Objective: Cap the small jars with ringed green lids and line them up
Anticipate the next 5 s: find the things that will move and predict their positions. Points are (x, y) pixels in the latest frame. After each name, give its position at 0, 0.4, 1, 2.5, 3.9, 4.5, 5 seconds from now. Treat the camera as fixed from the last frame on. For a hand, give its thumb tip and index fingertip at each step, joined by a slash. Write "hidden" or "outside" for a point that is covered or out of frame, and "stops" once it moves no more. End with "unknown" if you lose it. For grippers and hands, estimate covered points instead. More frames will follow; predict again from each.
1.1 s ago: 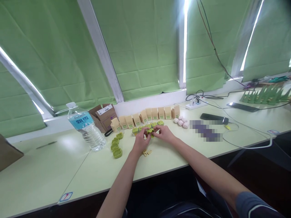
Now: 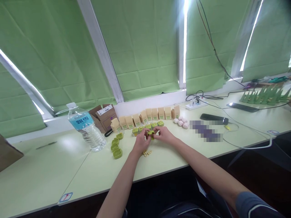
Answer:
green lid with yellow ring: (151, 133) (151, 133) (151, 133) (151, 133) (151, 131) (144, 128) (146, 129)
left hand: (150, 136)/(150, 132) (150, 136)/(150, 132) (149, 136)/(150, 133) (151, 136)/(150, 133) (151, 137)/(151, 127) (143, 133)/(142, 124) (145, 134)/(144, 126)
right hand: (153, 136)/(154, 134) (153, 135)/(153, 134) (152, 136)/(153, 135) (153, 135)/(153, 136) (154, 131)/(153, 128) (153, 139)/(151, 136) (152, 139)/(153, 134)

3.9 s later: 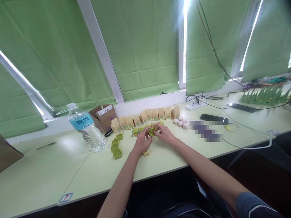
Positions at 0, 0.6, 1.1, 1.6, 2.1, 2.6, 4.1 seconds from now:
green lid with yellow ring: (151, 131) (144, 129) (146, 129) (148, 131) (148, 130) (150, 131) (151, 132)
small clear jar: hidden (148, 136) (149, 137) (154, 131) (154, 132) (153, 133) (152, 135)
left hand: (151, 137)/(151, 128) (143, 133)/(142, 125) (145, 134)/(145, 126) (146, 136)/(148, 127) (146, 135)/(148, 127) (147, 136)/(150, 127) (149, 137)/(151, 128)
right hand: (154, 132)/(153, 128) (153, 139)/(151, 136) (152, 139)/(153, 134) (152, 134)/(153, 127) stops

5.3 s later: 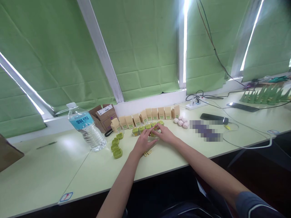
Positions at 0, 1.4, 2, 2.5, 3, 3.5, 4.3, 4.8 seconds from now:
green lid with yellow ring: (151, 131) (152, 131) (152, 131) (152, 130) (151, 132) (126, 128) (129, 132) (130, 131)
small clear jar: (152, 136) (152, 135) (152, 134) (153, 134) (152, 135) (127, 132) (130, 135) hidden
left hand: (156, 140)/(154, 128) (150, 136)/(152, 128) (151, 137)/(151, 129) (152, 134)/(151, 127) (152, 135)/(150, 131) (130, 129)/(126, 128) (130, 138)/(128, 131) (131, 131)/(131, 128)
right hand: (153, 131)/(154, 129) (152, 137)/(152, 129) (153, 137)/(151, 129) (155, 137)/(153, 129) (154, 138)/(151, 128) (154, 137)/(151, 131) (155, 139)/(152, 139) (155, 139)/(153, 140)

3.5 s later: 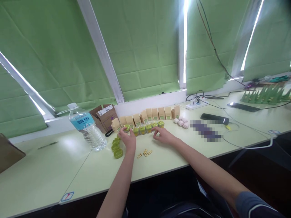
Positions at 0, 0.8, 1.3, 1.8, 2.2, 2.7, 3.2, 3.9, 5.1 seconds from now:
green lid: (118, 154) (118, 154) (118, 154) (118, 154) (118, 154) (118, 154) (119, 154) (125, 143) (147, 132)
small yellow ring: hidden hidden hidden hidden (151, 152) (148, 151) (148, 148) (152, 139) (154, 131)
left hand: (131, 129)/(127, 128) (130, 138)/(129, 131) (131, 131)/(131, 128) (128, 136)/(130, 131) (129, 136)/(132, 132) (129, 133)/(132, 130) (126, 150)/(128, 140) (129, 145)/(130, 136) (152, 135)/(149, 128)
right hand: (155, 137)/(151, 131) (155, 139)/(153, 139) (155, 139)/(153, 140) (155, 139)/(154, 141) (153, 142)/(152, 142) (150, 155)/(150, 151) (150, 147)/(151, 145) (152, 141)/(154, 140) (156, 132)/(153, 129)

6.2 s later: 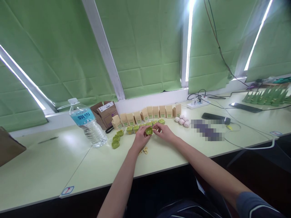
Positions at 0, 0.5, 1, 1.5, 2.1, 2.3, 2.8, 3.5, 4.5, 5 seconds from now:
left hand: (150, 135)/(151, 126) (150, 135)/(151, 127) (150, 135)/(151, 126) (150, 135)/(151, 127) (150, 135)/(152, 127) (151, 136)/(152, 128) (153, 136)/(153, 128) (152, 136)/(154, 129) (152, 136)/(154, 130) (154, 137)/(155, 131)
right hand: (154, 131)/(153, 130) (153, 131)/(153, 130) (153, 131)/(153, 130) (153, 132)/(153, 131) (153, 134)/(152, 133) (153, 134)/(152, 133) (153, 134)/(152, 132) (155, 133)/(153, 134) stops

